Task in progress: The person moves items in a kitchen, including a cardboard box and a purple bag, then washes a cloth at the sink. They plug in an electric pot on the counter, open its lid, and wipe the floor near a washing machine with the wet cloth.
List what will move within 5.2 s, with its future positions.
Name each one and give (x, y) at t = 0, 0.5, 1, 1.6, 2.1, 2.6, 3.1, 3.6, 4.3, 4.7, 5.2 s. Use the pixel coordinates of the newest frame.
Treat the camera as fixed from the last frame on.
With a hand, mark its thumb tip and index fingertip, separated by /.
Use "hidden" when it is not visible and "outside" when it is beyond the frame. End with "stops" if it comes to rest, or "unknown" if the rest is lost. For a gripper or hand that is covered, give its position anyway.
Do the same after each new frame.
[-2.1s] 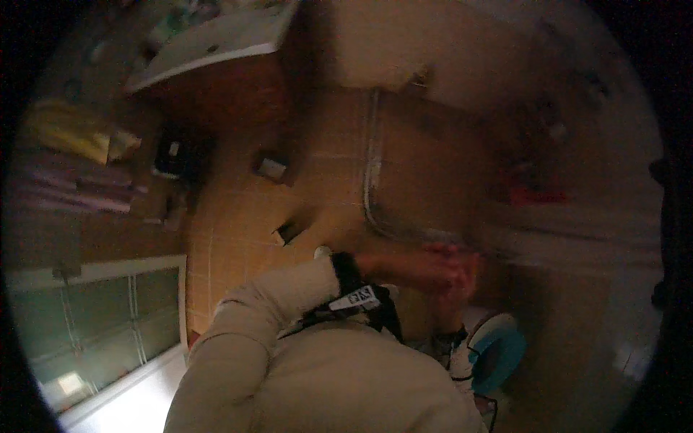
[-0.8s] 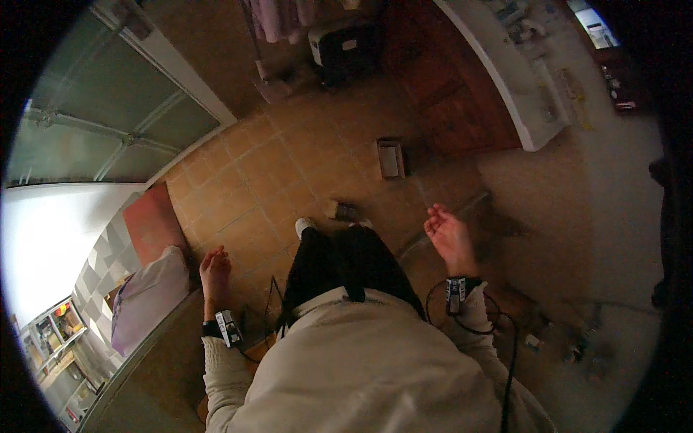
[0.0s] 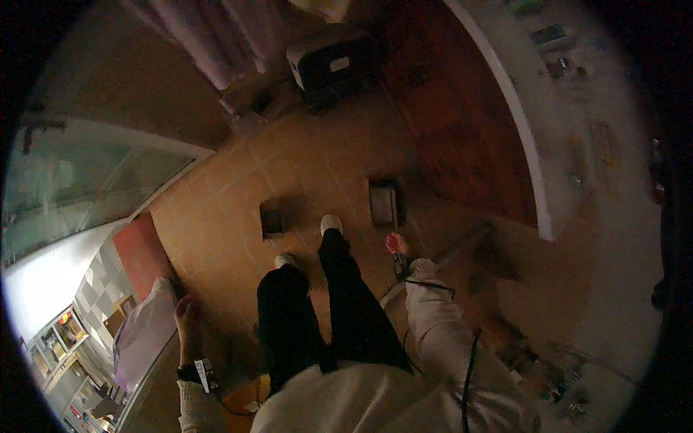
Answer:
wide shallow cardboard box: (383, 202) (383, 202) (369, 207) (257, 182) (248, 170) (213, 143) (213, 143) (213, 143) (213, 143) (213, 143) hidden
small open cardboard box: (272, 219) (272, 219) (272, 219) (272, 219) (272, 219) (272, 219) (257, 215) (269, 205) (246, 117) hidden hidden
left hand: (192, 297)/(195, 294) (316, 204)/(319, 207) (364, 202)/(362, 204) (238, 203)/(237, 207) (242, 194)/(237, 187) (238, 159)/(234, 155) (212, 166)/(217, 163) (193, 252)/(198, 248) (185, 244)/(189, 239) (154, 243)/(162, 231) (126, 319)/(127, 316)
right hand: (394, 224)/(391, 222) (368, 228)/(367, 228) (379, 230)/(378, 232) (284, 169)/(290, 169) (278, 154)/(284, 156) (279, 139)/(287, 137) (276, 224)/(283, 219) (295, 218)/(296, 220) (269, 210)/(270, 214) (153, 226)/(141, 238) (90, 214)/(93, 216)

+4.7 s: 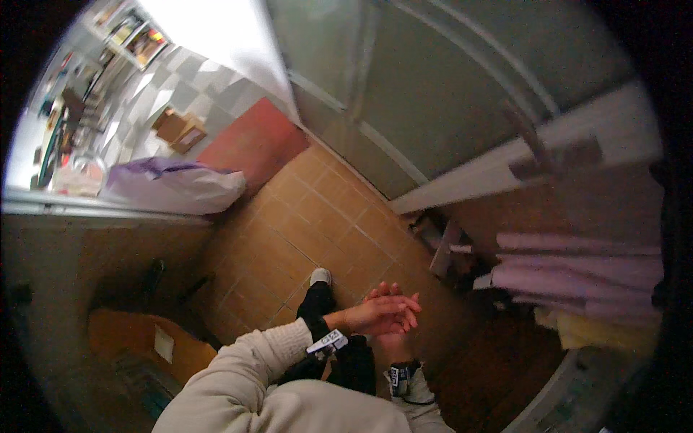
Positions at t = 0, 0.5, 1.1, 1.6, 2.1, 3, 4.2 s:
large purple and white sack: (175, 186) (175, 186) (172, 178) (172, 178) (181, 183) (158, 174) (160, 166)
small purple detergent bag: hidden hidden (182, 169) (182, 169) (182, 169) (182, 169) (154, 115)
left hand: (406, 318)/(419, 318) (202, 224)/(205, 220) (147, 183)/(157, 199) (161, 163)/(161, 184) (177, 181)/(179, 192) (155, 168)/(157, 179) (152, 157)/(151, 161)
right hand: (416, 298)/(396, 285) (396, 165)/(381, 159) (258, 64)/(252, 69) (220, 56)/(216, 62) (194, 49)/(192, 55) (172, 94)/(171, 100) (159, 105)/(162, 102)

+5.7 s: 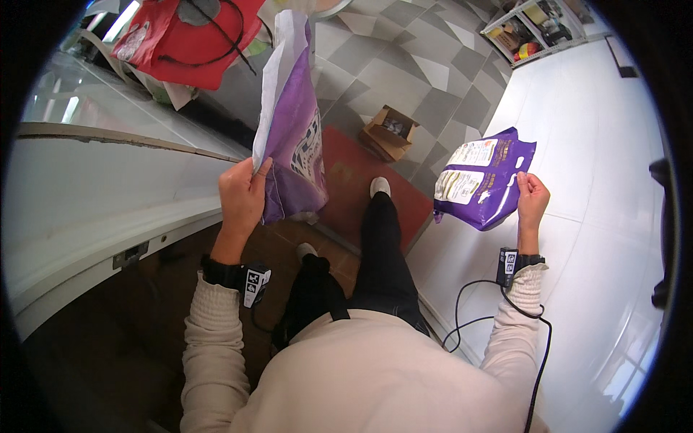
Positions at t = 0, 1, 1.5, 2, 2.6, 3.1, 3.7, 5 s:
large purple and white sack: (292, 135) (281, 109) (282, 109) (310, 121) (299, 115) (297, 122) (305, 116) (295, 137)
small purple detergent bag: (484, 180) (491, 186) (496, 189) (500, 190) (505, 199) (506, 211) (529, 195) (443, 88)
left hand: (268, 161)/(253, 174) (273, 88)/(251, 106) (261, 94)/(247, 112) (281, 98)/(264, 118) (272, 115)/(253, 134) (261, 142)/(244, 153) (265, 142)/(256, 148) (241, 179)/(232, 175)
right hand: (519, 173)/(517, 180) (532, 181)/(530, 186) (537, 187)/(535, 191) (536, 195)/(535, 201) (543, 199)/(543, 206) (534, 215)/(533, 224) (559, 206)/(556, 212) (470, 91)/(477, 101)

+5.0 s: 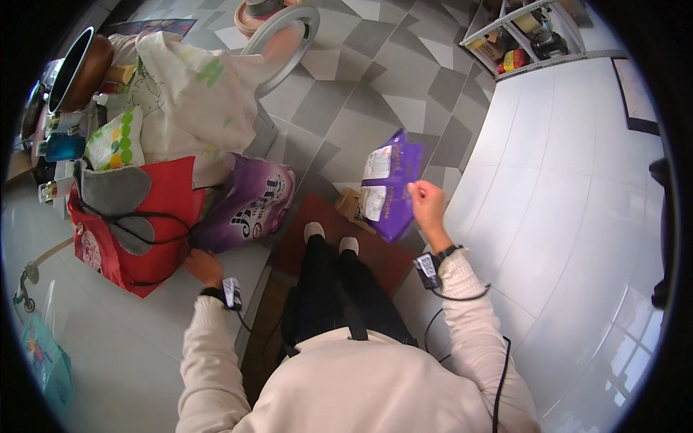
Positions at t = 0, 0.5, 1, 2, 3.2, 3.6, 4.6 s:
small purple detergent bag: (390, 186) (325, 152) (295, 138) (304, 139) (284, 147) (295, 144) (295, 144)
tall open cardboard box with white labels: (350, 205) (350, 205) (350, 205) (350, 205) (380, 218) (407, 210) (451, 226)
left hand: (209, 252)/(199, 248) (263, 290)/(257, 286) (268, 291)/(267, 291) (281, 151)/(277, 149) (260, 141)/(256, 136) (344, 200)/(340, 203) (348, 200)/(346, 201)
right hand: (410, 185)/(414, 191) (328, 144)/(333, 148) (317, 202)/(315, 198) (417, 237)/(414, 234) (386, 227)/(387, 220) (413, 226)/(413, 222) (421, 279)/(418, 282)

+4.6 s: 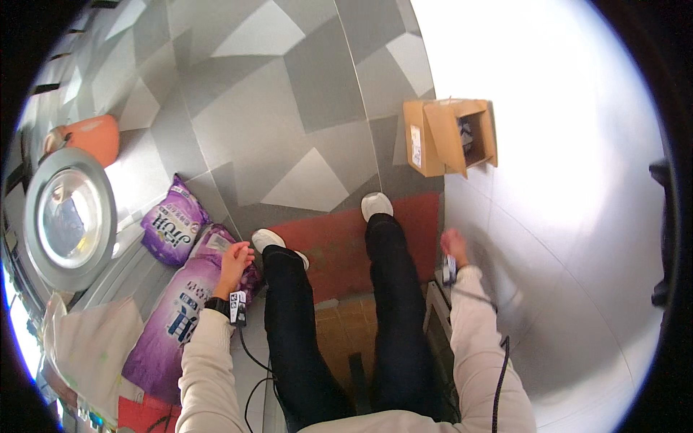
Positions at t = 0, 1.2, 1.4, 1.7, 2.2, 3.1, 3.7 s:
left hand: (245, 247)/(248, 244) (68, 215)/(75, 211) (52, 195)/(59, 190) (86, 232)/(90, 231) (52, 173)/(58, 169) (69, 106)/(75, 101) (94, 94)/(99, 89)
right hand: (450, 228)/(447, 234) (488, 28)/(474, 34) outside unknown

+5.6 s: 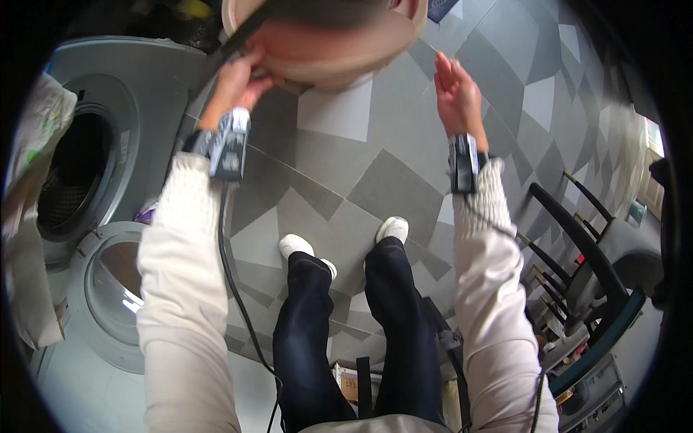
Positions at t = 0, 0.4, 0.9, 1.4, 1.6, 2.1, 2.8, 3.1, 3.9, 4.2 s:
pink bucket stacked with basin and grey saucepan: (325, 32) (335, 59) outside stops
small scrap of debris: hidden (405, 251) (419, 263) (416, 262) (409, 259) (532, 327) (571, 375) (560, 410) hidden hidden
left hand: (257, 52)/(259, 49) (280, 53)/(281, 48) (344, 229)/(342, 204) (359, 240)/(352, 228) (349, 245)/(341, 243) (255, 333)/(255, 332) (262, 371)/(258, 369) (241, 357)/(243, 355) (513, 203)/(492, 222) (467, 11)/(466, 25)
right hand: (451, 57)/(442, 52) (410, 255)/(406, 255) (421, 266)/(419, 268) (419, 267)/(417, 267) (415, 261)/(411, 260) (538, 330)/(534, 329) (572, 379)/(571, 378) (562, 413)/(562, 414) unknown

